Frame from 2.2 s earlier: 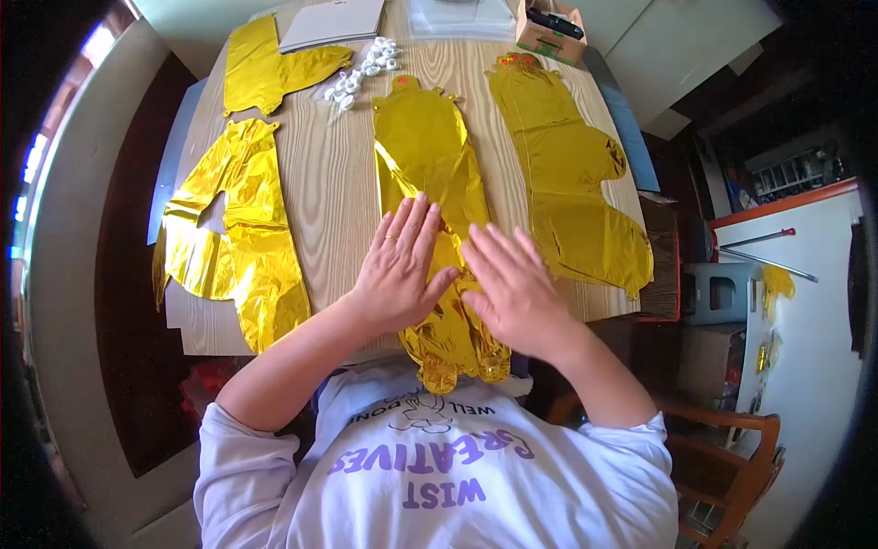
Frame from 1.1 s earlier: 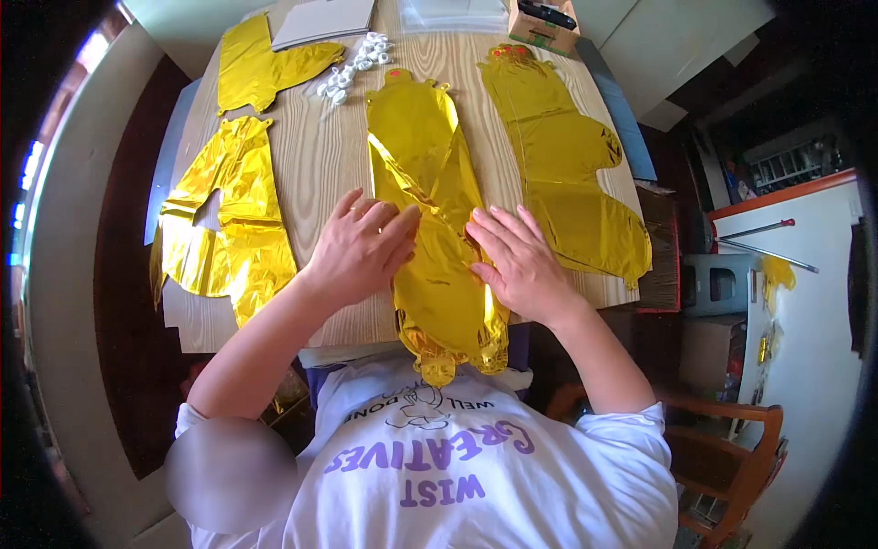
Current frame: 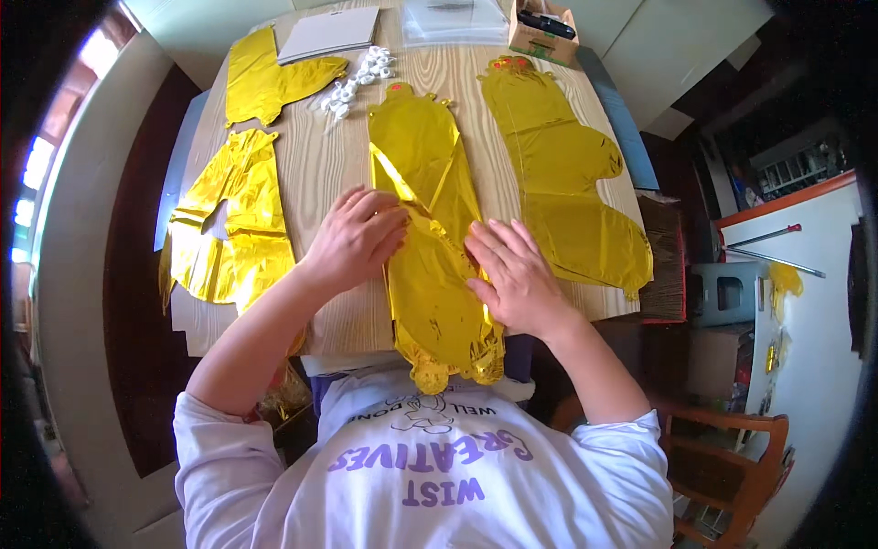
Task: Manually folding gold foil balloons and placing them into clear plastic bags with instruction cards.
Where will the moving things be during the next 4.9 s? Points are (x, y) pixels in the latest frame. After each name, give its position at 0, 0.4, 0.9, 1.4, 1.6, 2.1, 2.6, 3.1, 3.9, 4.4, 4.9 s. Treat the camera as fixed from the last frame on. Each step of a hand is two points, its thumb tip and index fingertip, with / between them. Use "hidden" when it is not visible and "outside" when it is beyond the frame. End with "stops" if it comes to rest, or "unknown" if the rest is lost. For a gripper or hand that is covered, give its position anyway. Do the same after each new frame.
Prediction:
gold foil balloon bundle: (434, 226) (433, 232) (428, 235) (430, 226) (434, 210) (424, 180) (421, 176) (428, 233) (436, 291) (443, 327) (446, 331)
printed FALL instruction card: (329, 33) (329, 33) (329, 33) (329, 33) (329, 33) (325, 32) (316, 35) (426, 85) (430, 222) (427, 253) (425, 255)
left hand: (400, 234)/(408, 206) (399, 254)/(399, 213) (399, 269)/(397, 200) (391, 206)/(391, 164) (417, 223)/(400, 168) (447, 249)/(426, 183) (443, 247)/(422, 184) (377, 206)/(367, 159) (382, 258)/(404, 240) (379, 360)/(401, 307) (394, 339)/(395, 306)
right hand: (473, 282)/(473, 239) (486, 270)/(477, 230) (419, 320)/(406, 284) (402, 350)/(395, 310) (404, 274)/(399, 243) (349, 44)/(360, 25) (338, 49)/(343, 52) (476, 117)/(472, 113) (471, 343)/(457, 320) (505, 349)/(485, 329) (502, 318)/(494, 299)

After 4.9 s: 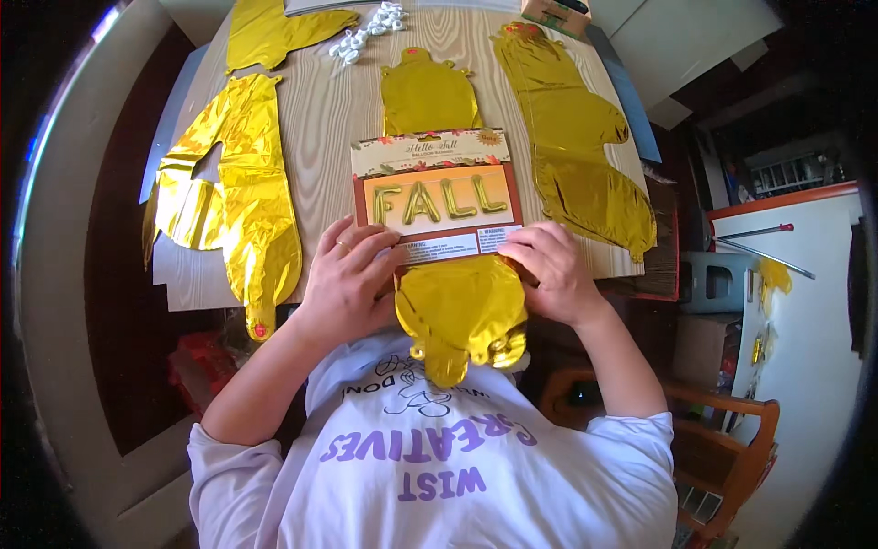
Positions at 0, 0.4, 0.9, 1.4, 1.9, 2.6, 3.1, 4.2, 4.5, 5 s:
gold foil balloon bundle: (453, 281) (439, 195) (452, 230) (495, 153) (443, 211) (437, 219) (437, 221) (439, 213) (442, 209) (445, 240)
printed FALL instruction card: (436, 196) (435, 173) (452, 223) (542, 189) (454, 238) (440, 242) (442, 246) (443, 239) (446, 241) (437, 230)
left hand: (395, 290)/(400, 251) (406, 251)/(398, 210) (408, 337)/(441, 294) (426, 325)/(418, 270) (409, 317)/(429, 283) (413, 338)/(415, 293) (405, 335)/(410, 294) (376, 278)/(391, 253) (357, 294)/(387, 247) (354, 269)/(384, 240)
right hand: (510, 272)/(505, 249) (497, 233)/(508, 186) (466, 317)/(465, 277) (575, 247)/(560, 252) (489, 288)/(473, 288) (503, 312)/(503, 277) (508, 307)/(504, 275) (534, 271)/(530, 245) (536, 271)/(536, 250) (552, 298)/(550, 269)

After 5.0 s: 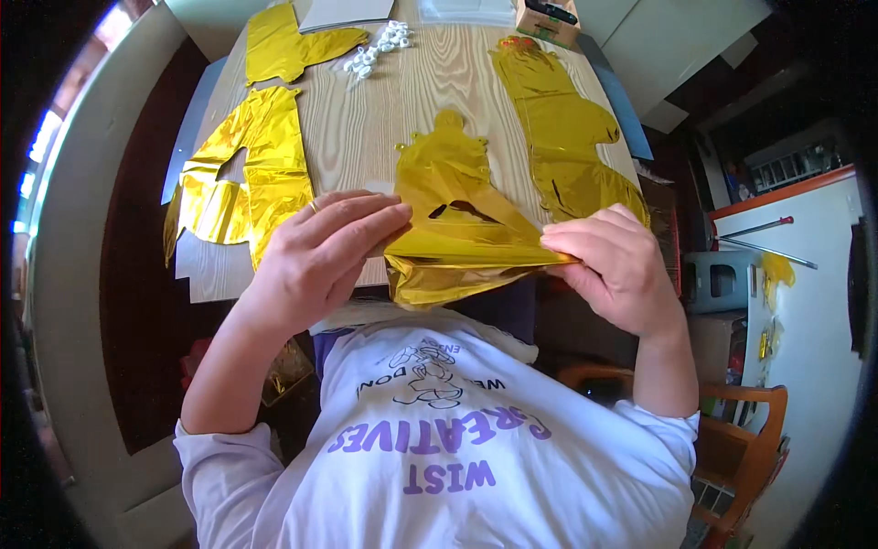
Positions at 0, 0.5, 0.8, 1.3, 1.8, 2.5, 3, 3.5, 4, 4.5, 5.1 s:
gold foil balloon bundle: (456, 220) (445, 203) (443, 200) (444, 197) (439, 201) (442, 199) (446, 192) (448, 170) (448, 170) (448, 169) (449, 161)
printed FALL instruction card: (448, 215) (442, 212) (440, 214) (441, 217) (441, 221) (444, 217) (439, 211) (447, 193) stops
left hand: (376, 248)/(403, 220) (374, 285)/(407, 249) (407, 291)/(409, 249) (408, 298)/(410, 260) (413, 308)/(414, 272) (395, 292)/(410, 264) (389, 246)/(401, 229) (390, 255)/(410, 231) (408, 261)/(422, 219) (424, 157)/(418, 104) (469, 274)/(452, 195)
right hand: (552, 270)/(548, 242) (508, 285)/(505, 249) (500, 283)/(493, 248) (506, 278)/(494, 251) (498, 286)/(499, 251) (501, 278)/(494, 251) (529, 244)/(521, 222) (513, 243)/(508, 218) (438, 306)/(430, 248) (441, 310)/(429, 248) (506, 173)/(510, 140)

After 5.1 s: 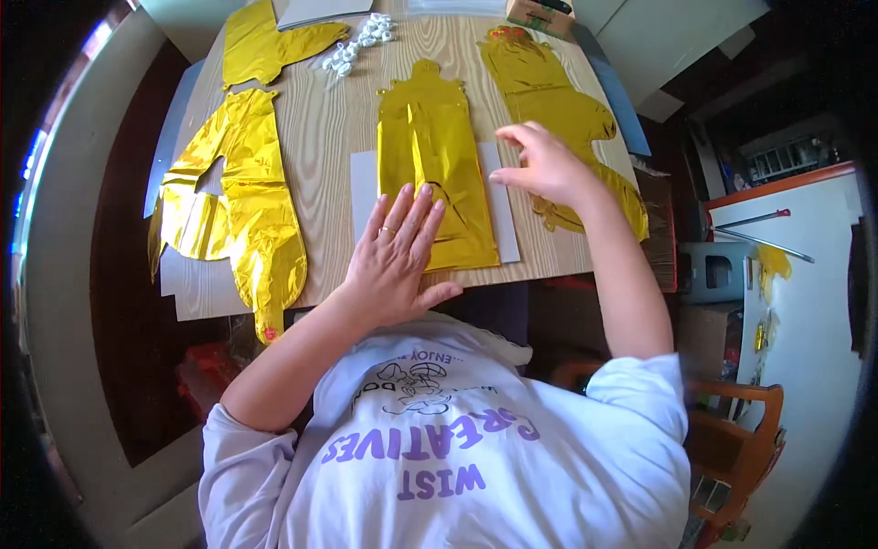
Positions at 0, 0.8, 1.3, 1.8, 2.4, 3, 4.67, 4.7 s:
gold foil balloon bundle: (432, 167) (426, 187) (425, 184) (432, 180) (437, 185) (449, 182) (453, 194) (453, 195)
printed FALL instruction card: (434, 206) (532, 102) (479, 248) (436, 235) (443, 238) (443, 239) (446, 247) (446, 249)
left hand: (456, 286)/(437, 204) (421, 298)/(427, 244) (417, 283)/(429, 236) (426, 276)/(425, 210) (441, 269)/(441, 198) (451, 260)/(435, 180) (423, 309)/(442, 250) (417, 305)/(441, 253)
right hand: (495, 177)/(498, 141) (587, 72)/(583, 72) (519, 190)/(523, 192) (454, 265)/(477, 206) (462, 273)/(485, 210) (460, 270)/(488, 209) (526, 296)/(540, 307) (521, 295)/(534, 309)

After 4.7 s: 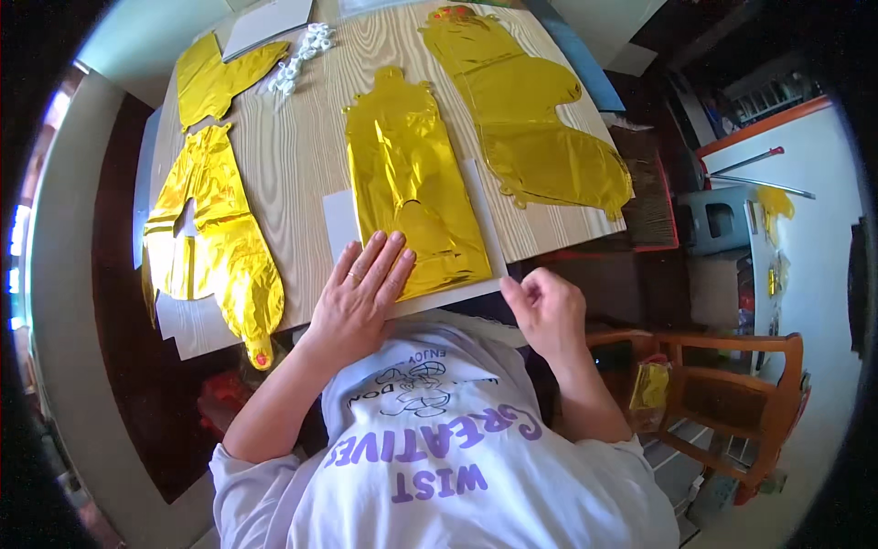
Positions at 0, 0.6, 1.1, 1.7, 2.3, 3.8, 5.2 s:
gold foil balloon bundle: (412, 189) (405, 274) (418, 295) (422, 331) (418, 399) (418, 234) (398, 232)
printed FALL instruction card: (416, 244) (405, 313) (427, 349) (429, 363) (419, 395) (416, 248) (411, 246)
left hand: (396, 306)/(409, 250) (321, 314)/(324, 272) (362, 321)/(362, 298) (364, 341)/(351, 283) (346, 384)/(327, 353) (449, 241)/(426, 174) (456, 237)/(411, 178)
right hand: (501, 279)/(519, 290) (492, 334)/(475, 314) (495, 291)/(483, 248) (493, 328)/(473, 277) (509, 354)/(512, 335) (489, 265)/(481, 279) (423, 242)/(436, 174)

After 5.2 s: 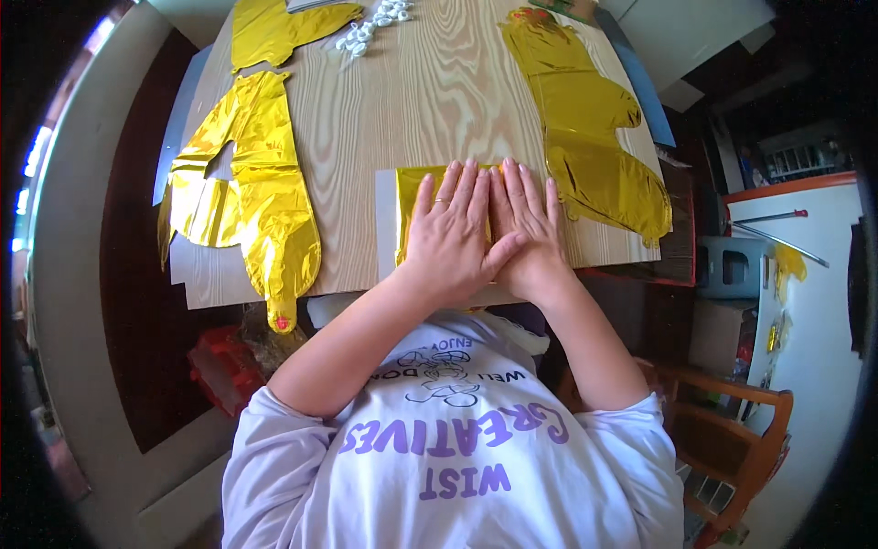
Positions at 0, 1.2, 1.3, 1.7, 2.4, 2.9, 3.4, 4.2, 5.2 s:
gold foil balloon bundle: (450, 220) (457, 227) (457, 228) (456, 228) (435, 212) (452, 196) (447, 195) (446, 195) (456, 187)
printed FALL instruction card: (460, 236) (487, 272) (577, 254) (502, 96) (438, 193) (450, 195) stops
small white ribbon coil: hidden hidden hidden hidden hidden hidden hidden (483, 174) (543, 207)
left hand: (509, 237)/(475, 169) (455, 228)/(437, 168) (452, 232)/(435, 170) (452, 231)/(430, 166) (391, 187)/(372, 141) (440, 219)/(412, 153) (445, 262)/(432, 189) (430, 258)/(424, 198) (393, 192)/(405, 172)
right hand: (471, 235)/(498, 170) (558, 306)/(552, 298) (638, 301)/(632, 291) (561, 143)/(565, 148) (456, 174)/(440, 137) (477, 179)/(471, 135) (403, 69)/(404, 64) (484, 173)/(488, 164) (538, 208)/(539, 192)

